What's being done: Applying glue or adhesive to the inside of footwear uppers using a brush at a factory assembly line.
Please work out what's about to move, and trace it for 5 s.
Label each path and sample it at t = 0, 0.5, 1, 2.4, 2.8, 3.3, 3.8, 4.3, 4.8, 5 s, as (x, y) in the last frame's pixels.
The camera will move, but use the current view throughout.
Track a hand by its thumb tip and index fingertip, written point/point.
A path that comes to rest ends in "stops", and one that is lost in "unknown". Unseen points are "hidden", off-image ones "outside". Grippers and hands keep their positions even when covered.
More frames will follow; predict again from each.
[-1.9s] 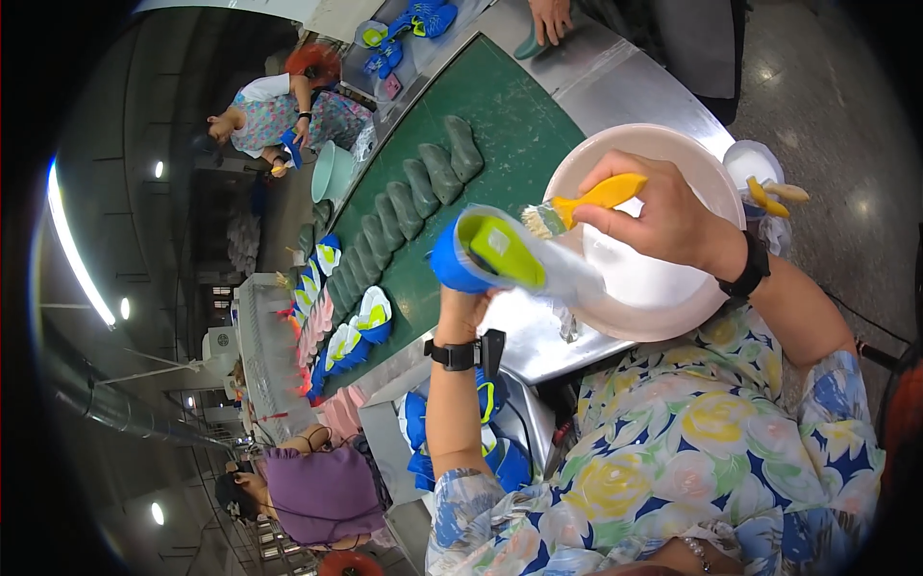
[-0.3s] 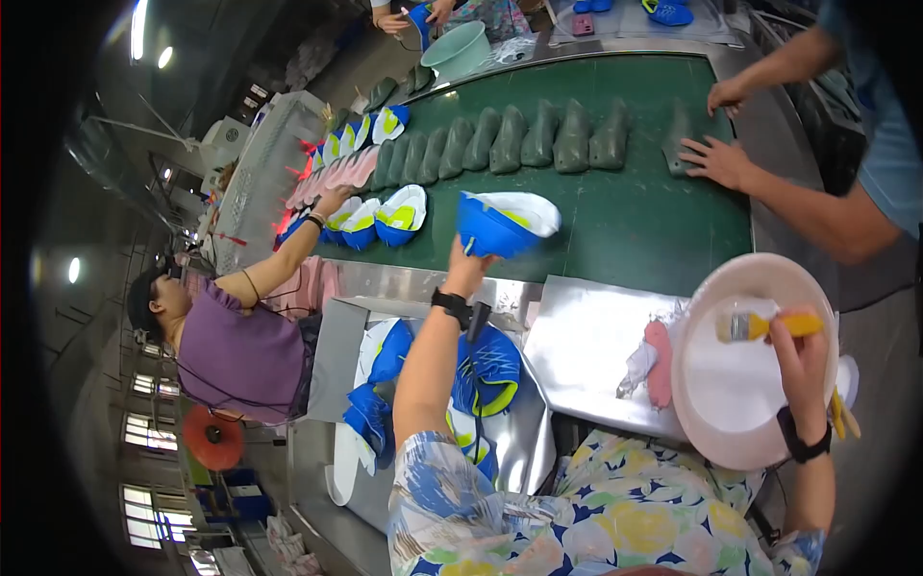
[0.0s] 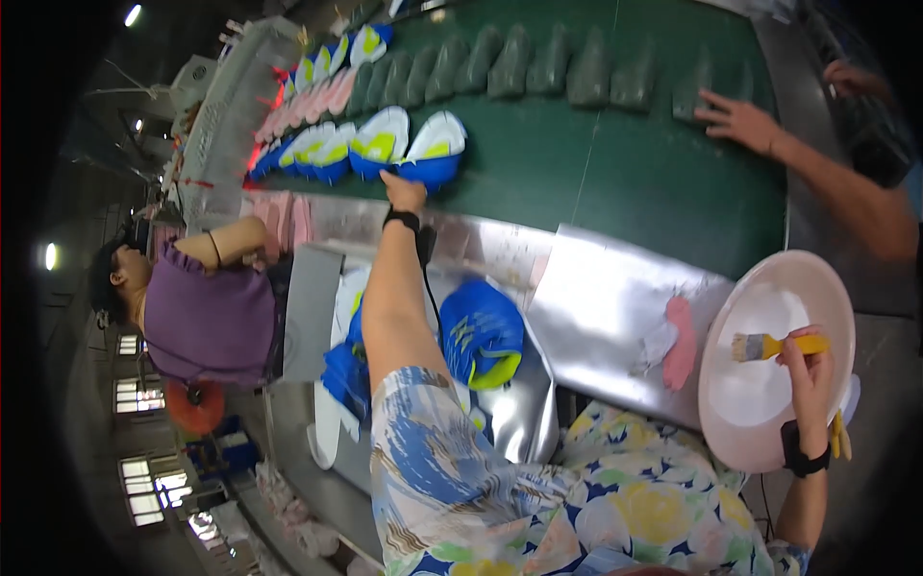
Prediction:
yellow-handled glue brush: (776, 346) (718, 334) (783, 351) (843, 395) (792, 428) (767, 484) (814, 362) (812, 371) (799, 369) (800, 356)
blue shoe upper with lime lining: (431, 153) (408, 155) stops
blue shoe upper with lime lining: (482, 336) (472, 327) (533, 313) (707, 337) (652, 369) (684, 402) (727, 403) (683, 302) (471, 132) (438, 137)
left hand: (412, 179)/(379, 168) (451, 343)/(475, 309) (512, 285)/(523, 246) (708, 248)/(722, 244) (672, 296)/(688, 289) (707, 322)/(721, 300) (713, 330)/(732, 306) (619, 237)/(645, 218) (465, 151)/(446, 137) (425, 164)/(413, 154)
right hand: (791, 342)/(791, 341) (710, 346)/(714, 334) (773, 359)/(782, 353) (842, 402)/(852, 389) (779, 440)/(796, 439) (757, 491)/(770, 492) (802, 373)/(813, 365) (804, 384)/(815, 375) (805, 373)/(808, 369) (812, 354)/(813, 352)

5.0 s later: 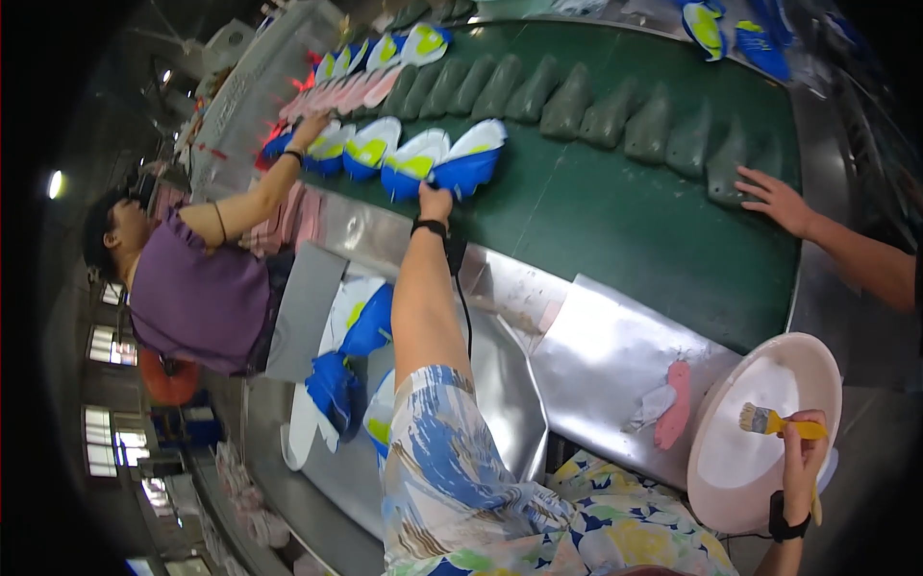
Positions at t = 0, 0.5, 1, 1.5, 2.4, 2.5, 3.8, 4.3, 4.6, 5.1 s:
yellow-handled glue brush: (780, 425) (780, 418) (775, 408) (742, 441) (826, 442) (823, 440) (796, 487) (818, 454) (802, 427) (831, 456)
blue shoe upper with lime lining: (361, 317) (371, 308) (573, 360) (606, 377) (749, 342) (753, 346) hidden (734, 475) (741, 453) (754, 447)
left hand: (447, 182)/(437, 169) (402, 339)/(381, 314) (525, 389)/(539, 374) (574, 367)/(601, 356) (715, 355)/(721, 316) (721, 359)/(727, 320) unknown
right hand: (792, 424)/(793, 422) (795, 413)/(795, 413) (781, 407)/(779, 405) (736, 451)/(745, 438) (836, 442)/(824, 435) (835, 439)/(819, 434) (780, 500)/(792, 498) (805, 466)/(812, 457) (792, 439)/(797, 428) (823, 467)/(832, 458)

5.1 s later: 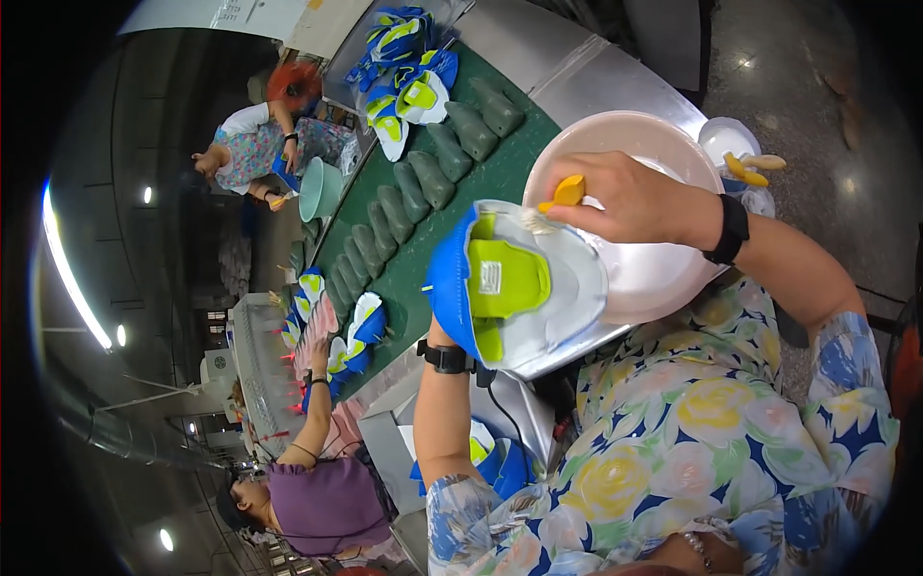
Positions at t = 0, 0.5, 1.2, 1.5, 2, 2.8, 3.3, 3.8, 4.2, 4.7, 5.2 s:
yellow-handled glue brush: (557, 200) (559, 283) (629, 185) (646, 161) (625, 188) (631, 218) (611, 149) (626, 174) (638, 178) (599, 200) (614, 178)
blue shoe upper with lime lining: (515, 284) (468, 254) (392, 297) (392, 308) stops
blue shoe upper with lime lining: hidden hidden hidden (481, 451) (470, 398) (492, 312) (538, 249) (526, 199) (535, 206) (603, 270) (583, 275)
left hand: (451, 249)/(473, 226) (450, 254)/(467, 230) (399, 312)/(392, 313) (392, 373)/(396, 373) (456, 387)/(438, 372) (493, 311)/(481, 297) (479, 241)/(459, 226) (486, 212)/(460, 205) (471, 203)/(438, 186) (547, 238)/(521, 216) (510, 258)/(493, 238)
right hand: (563, 214)/(573, 194) (569, 285)/(571, 265) (634, 172)/(633, 169) (649, 142)/(650, 144) (617, 185)/(628, 182) (629, 232)/(627, 219) (608, 165)/(621, 149) (620, 158)/(627, 170) (639, 176)/(642, 168) (603, 219)/(610, 198) (627, 196)/(628, 183)

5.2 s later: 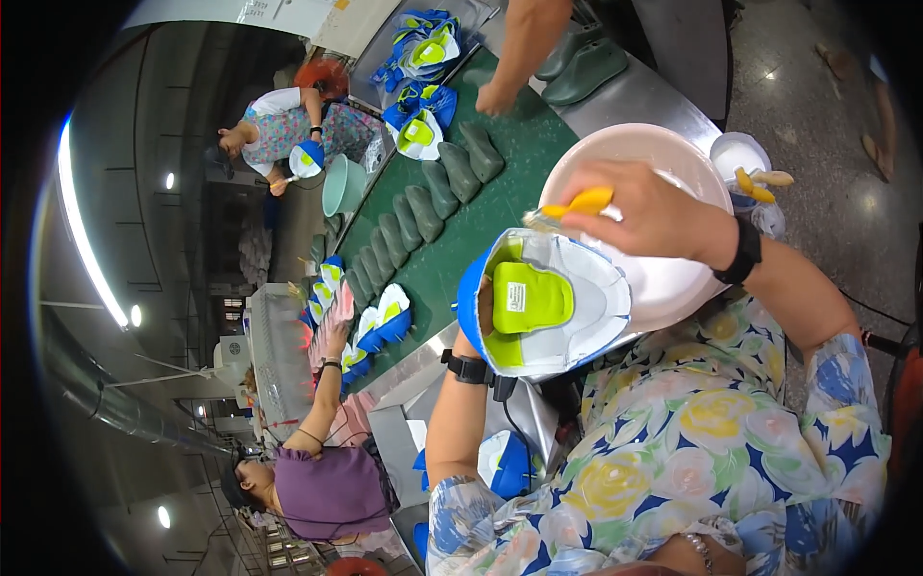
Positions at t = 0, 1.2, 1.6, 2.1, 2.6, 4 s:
yellow-handled glue brush: (565, 210) (639, 192) (640, 203) (599, 241) (609, 213) (598, 180)
blue shoe upper with lime lining: (544, 302) (399, 304) stops
blue shoe upper with lime lining: (505, 464) (505, 464) (514, 460) (505, 319) (488, 314) (516, 245)
left hand: (481, 280)/(468, 259) (395, 348)/(380, 346) (505, 465)/(497, 451) (493, 332)/(493, 312) (481, 314)/(480, 293) (473, 241)/(485, 216)
right hand: (579, 229)/(582, 214) (631, 161)/(634, 168) (634, 189)/(639, 189) (596, 248)/(602, 239) (608, 225)/(609, 213) (598, 191)/(601, 177)

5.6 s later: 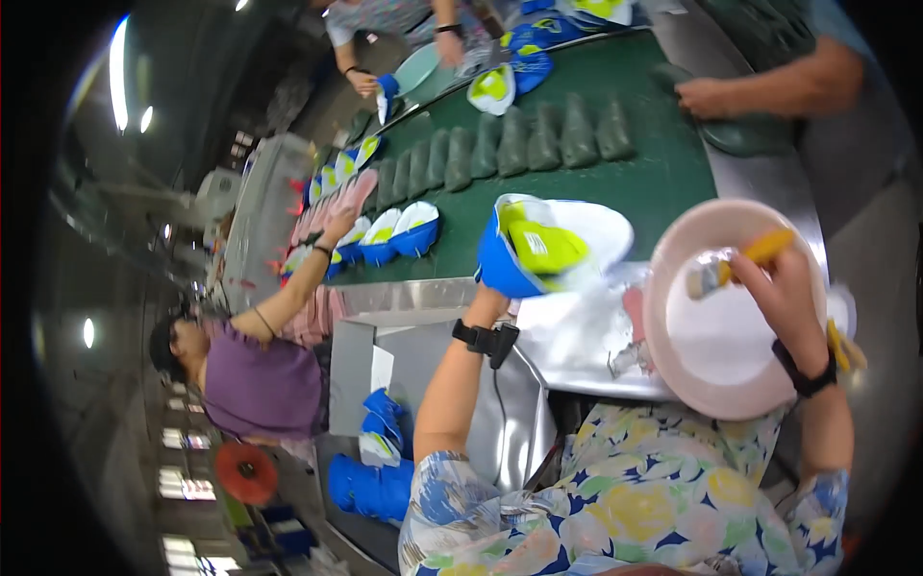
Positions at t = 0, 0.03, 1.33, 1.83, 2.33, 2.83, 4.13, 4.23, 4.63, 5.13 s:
yellow-handled glue brush: (737, 264) (737, 268) (674, 301) (720, 287) (762, 253) (776, 251) (713, 313) (728, 275) (749, 290) (753, 277)
blue shoe upper with lime lining: (552, 246) (534, 240) (428, 226) stops
blue shoe upper with lime lining: hidden hidden (500, 355) (480, 314) (617, 276) (626, 275) (659, 366) (659, 343) (648, 329) (642, 324)
left hand: (517, 242)/(516, 224) (508, 243)/(507, 227) (470, 371)/(445, 352) (462, 320)/(465, 290) (597, 219)/(613, 193) (611, 235)/(614, 202) (659, 307)/(672, 278) (648, 305)/(663, 276) (615, 277)/(636, 251) (609, 264)/(631, 243)
right hand: (731, 262)/(738, 262) (738, 265)/(742, 264) (662, 315)/(673, 302) (715, 299)/(722, 289) (752, 269)/(762, 255) (764, 270)/(774, 249) (704, 333)/(721, 324) (718, 297)/(736, 289) (744, 300)/(751, 289) (746, 300)/(766, 285)

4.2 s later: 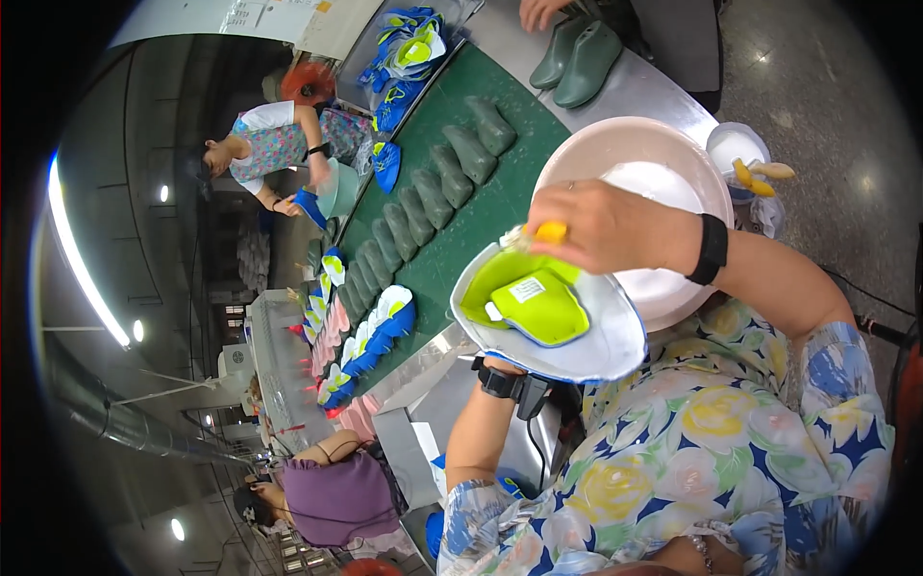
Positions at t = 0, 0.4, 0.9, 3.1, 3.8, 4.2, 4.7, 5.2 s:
yellow-handled glue brush: (534, 235) (596, 220) (553, 221) (601, 240) (572, 189) (582, 217) (577, 229) (528, 281)
blue shoe upper with lime lining: (548, 310) (537, 304) (533, 303) (394, 307) stops
blue shoe upper with lime lining: hidden hidden hidden (497, 377) (485, 277) (474, 253) (512, 315) (534, 340)
left hand: (517, 289)/(532, 257) (481, 285)/(499, 253) (477, 277)/(495, 249) (490, 388)/(495, 371) (436, 286)/(459, 261) (443, 264)/(462, 240) (454, 272)/(479, 249) (502, 304)/(529, 282)
right hand: (538, 256)/(547, 239) (594, 232)/(600, 218) (560, 241)/(572, 217) (602, 252)/(602, 240) (564, 202)/(582, 185) (571, 210)/(587, 213) (579, 246)/(581, 225) (542, 296)/(535, 285)

